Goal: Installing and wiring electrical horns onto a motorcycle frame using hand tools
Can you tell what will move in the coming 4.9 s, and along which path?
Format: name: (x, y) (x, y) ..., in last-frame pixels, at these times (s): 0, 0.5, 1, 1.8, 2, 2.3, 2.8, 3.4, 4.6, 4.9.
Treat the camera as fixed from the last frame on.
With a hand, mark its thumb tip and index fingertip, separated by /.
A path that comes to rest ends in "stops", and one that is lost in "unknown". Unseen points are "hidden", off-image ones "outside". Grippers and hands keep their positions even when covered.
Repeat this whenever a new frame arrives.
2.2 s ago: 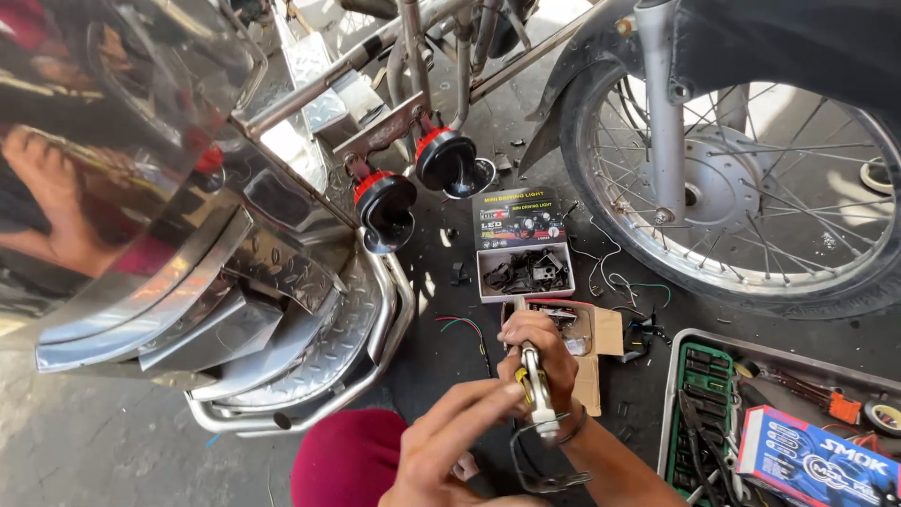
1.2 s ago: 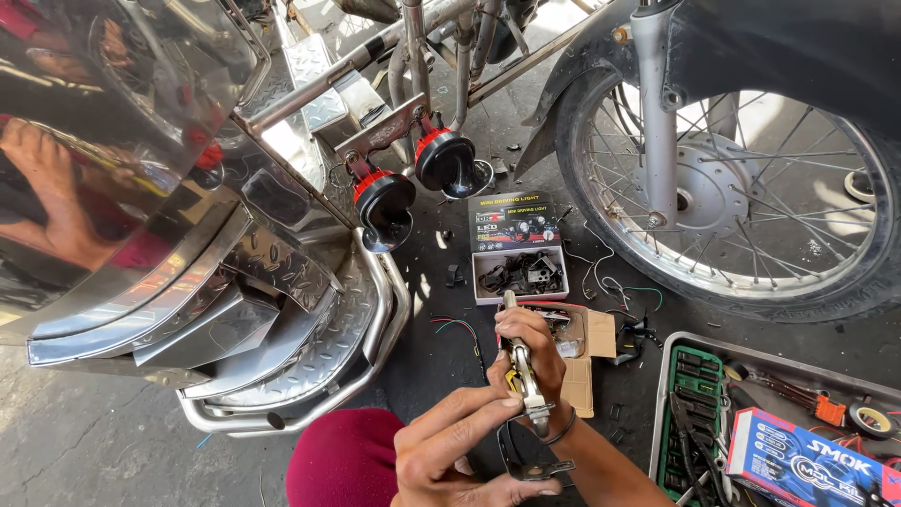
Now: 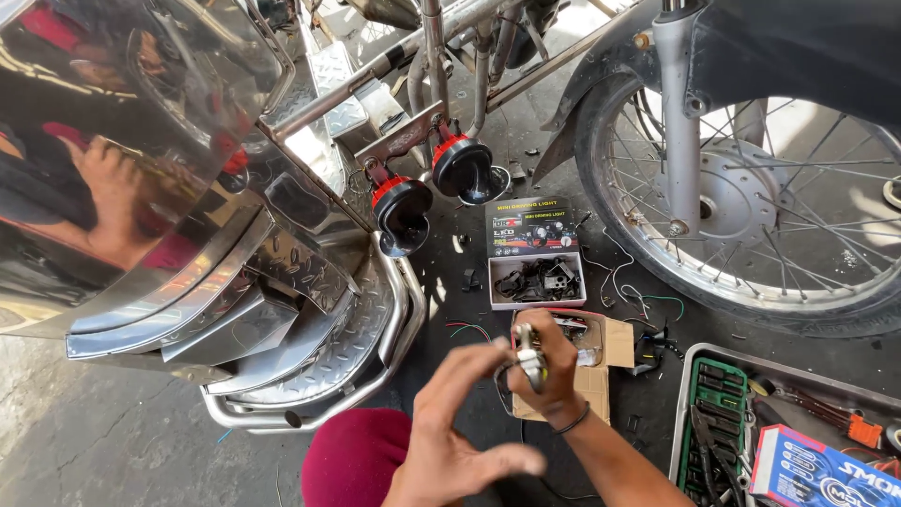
locking pliers with yellow grip: (529, 355) (549, 360) (560, 397) (585, 474) (586, 470) (583, 472) (581, 474) (581, 478) (583, 469) (587, 469)
black metal U-shaped bracket: (504, 386) (446, 388) (456, 417) (476, 440) (476, 440) (478, 444) (478, 447) (482, 456) hidden hidden
left hand: (534, 466)/(498, 340) (461, 417)/(446, 359) (465, 442)/(463, 385) (482, 464)/(498, 418) (483, 468)/(501, 422) (486, 469)/(505, 426) (482, 467)/(508, 428) (478, 471)/(509, 434) (553, 461)/(535, 385) (559, 477)/(540, 387)
right hand: (516, 353)/(515, 334) (541, 408)/(501, 366) unknown

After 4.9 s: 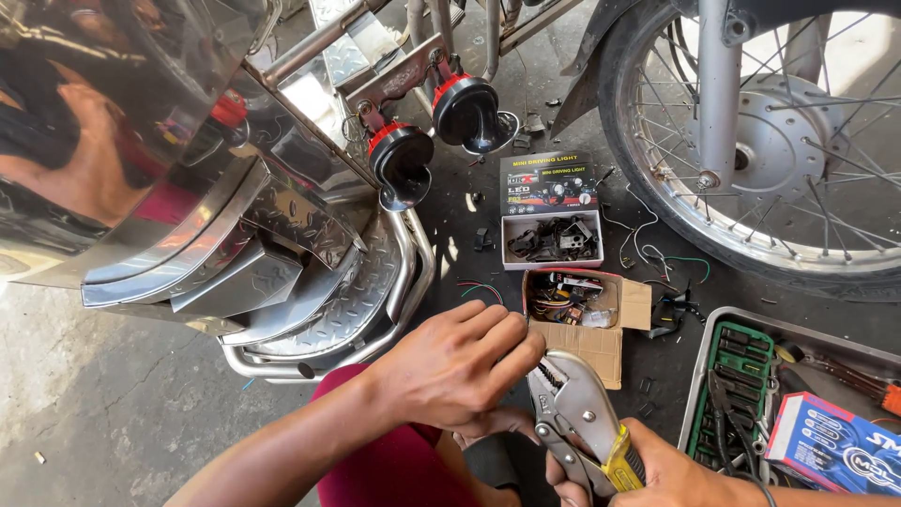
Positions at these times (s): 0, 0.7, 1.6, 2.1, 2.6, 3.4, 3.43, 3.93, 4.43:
locking pliers with yellow grip: (586, 427) (579, 425) (583, 419) (578, 422) (577, 428) (574, 436) (574, 435) (571, 438) (570, 442)
black metal U-shaped bracket: hidden (505, 396) (497, 365) (506, 376) (499, 383) (492, 393) (492, 393) (489, 399) (485, 408)
left hand: (548, 433)/(535, 342) (537, 426)/(519, 352) (479, 366)/(507, 328) (486, 375)/(523, 338) (485, 377)/(524, 343) (481, 386)/(525, 353) (481, 387)/(525, 354) (485, 398)/(525, 363) (487, 415)/(525, 373)
right hand: (586, 505)/(550, 476) (582, 503)/(550, 468) (600, 484)/(555, 453) (592, 483)/(548, 457) (583, 487)/(549, 467) (572, 493)/(548, 472) (571, 493)/(548, 472) (568, 496)/(548, 474) (566, 498)/(545, 477)

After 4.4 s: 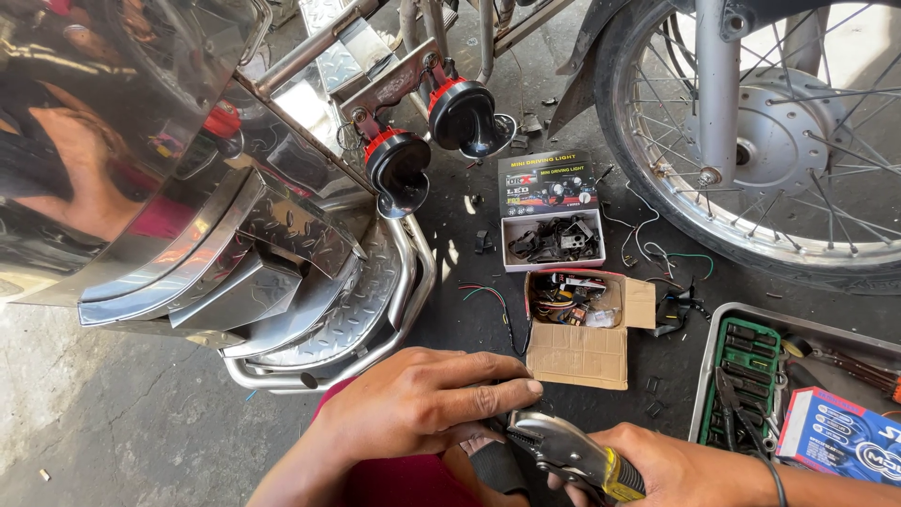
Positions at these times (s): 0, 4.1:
locking pliers with yellow grip: (581, 455) (580, 492)
black metal U-shaped bracket: (493, 424) (574, 378)
left hand: (495, 435)/(533, 389) (560, 430)/(572, 394)

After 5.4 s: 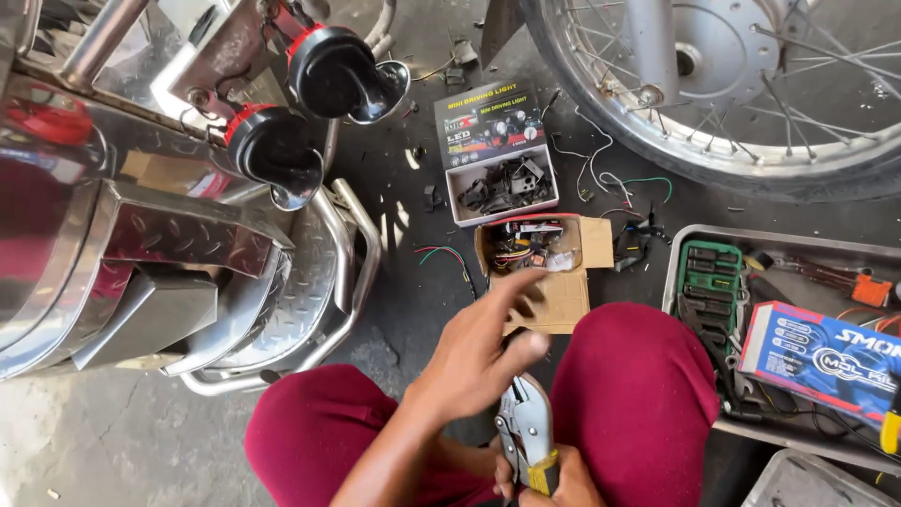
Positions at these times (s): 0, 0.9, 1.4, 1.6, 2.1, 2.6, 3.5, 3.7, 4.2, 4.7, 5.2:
locking pliers with yellow grip: (529, 439) (537, 464) (527, 457) (530, 456) (534, 454) (527, 446) (516, 444) (513, 441) (511, 435) (514, 455) (493, 439)
black metal U-shaped bracket: (518, 341) (516, 392) (517, 371) (510, 364) (506, 363) (484, 358) (469, 357) (467, 358) (464, 353) (430, 362) (458, 381)
left hand: (543, 339)/(547, 275) (602, 321)/(524, 349) (551, 320)/(508, 357) (532, 308)/(507, 353) (517, 302)/(509, 342) (492, 291)/(483, 349) (480, 313)/(455, 356) (476, 311)/(451, 357) (475, 307)/(447, 354) (447, 297)/(436, 346) (492, 333)/(454, 365)
right hand: (522, 494)/(493, 458) outside/(493, 469) outside/(490, 466) outside/(492, 465) outside/(507, 490) (521, 501)/(490, 468) outside/(474, 478) outside/(470, 479) (489, 506)/(470, 472) (527, 497)/(485, 479) (522, 476)/(474, 436)

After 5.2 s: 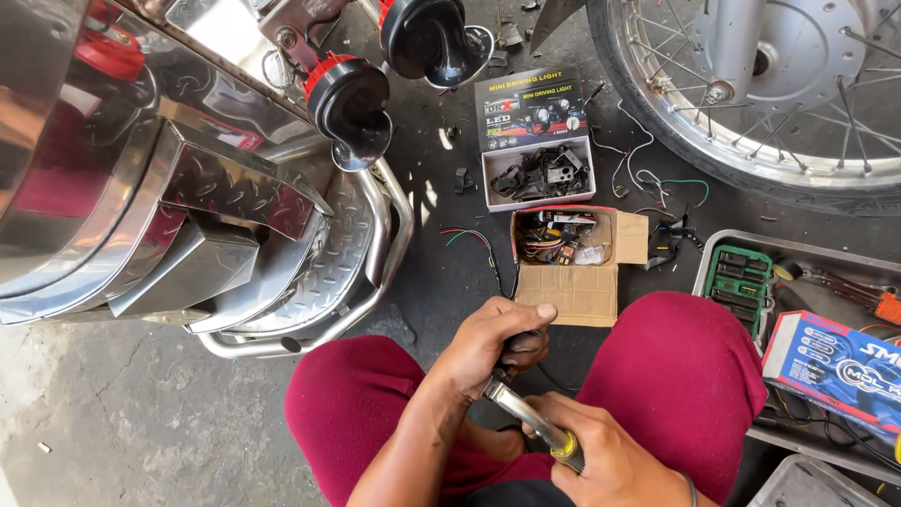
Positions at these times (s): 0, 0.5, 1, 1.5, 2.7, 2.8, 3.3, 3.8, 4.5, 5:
locking pliers with yellow grip: (532, 418) (529, 420) (530, 420) (529, 420) (583, 439) (581, 436) stops
black metal U-shaped bracket: (507, 358) (518, 359) (511, 375) (512, 376) (516, 376) (513, 376) (534, 379) (533, 381) (531, 391) (524, 371)
left hand: (554, 310)/(510, 340) (563, 322)/(513, 345) (566, 332)/(517, 355) (568, 341)/(512, 354) (496, 373)/(530, 380) (493, 371)/(533, 380) (526, 378)/(549, 383) (528, 369)/(543, 382) (536, 377)/(541, 383) (384, 352)/(532, 319)
right hand: (559, 456)/(514, 414) (555, 452)/(519, 404) (553, 453)/(512, 400) (549, 445)/(515, 401) (581, 498)/(545, 455) (580, 487)/(545, 449) (581, 470)/(559, 452) (581, 477)/(560, 456) (580, 475)/(556, 452) (578, 474)/(541, 437)

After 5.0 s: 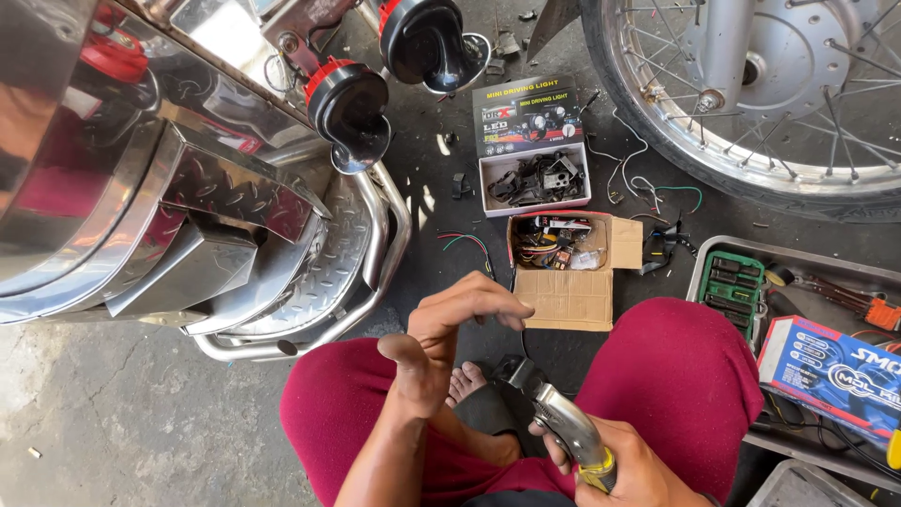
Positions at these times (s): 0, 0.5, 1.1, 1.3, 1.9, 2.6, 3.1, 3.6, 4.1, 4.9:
locking pliers with yellow grip: (576, 434) (567, 430) (580, 439) (582, 429) (571, 315) (525, 262) (547, 280) (566, 356) (553, 379) (544, 386)
black metal U-shaped bracket: (520, 373) (518, 370) (491, 410) (490, 402) (503, 298) (461, 252) (450, 255) (428, 243) (465, 277) (466, 283)
left hand: (382, 350)/(528, 320) (484, 369)/(540, 378) (534, 504)/(489, 416) (541, 484)/(501, 408) (532, 343)/(502, 300) (480, 278)/(452, 252) (451, 239)/(459, 239) (439, 277)/(458, 246) (462, 314)/(484, 281) (459, 333)/(484, 293)
right hand: (573, 476)/(537, 439) (566, 465)/(535, 424) (628, 472)/(574, 391) (645, 443)/(581, 377) (618, 348)/(599, 293) (547, 260)/(551, 236) (581, 278)/(576, 245) (584, 419)/(520, 382) (559, 442)/(503, 413) (540, 453)/(492, 414)

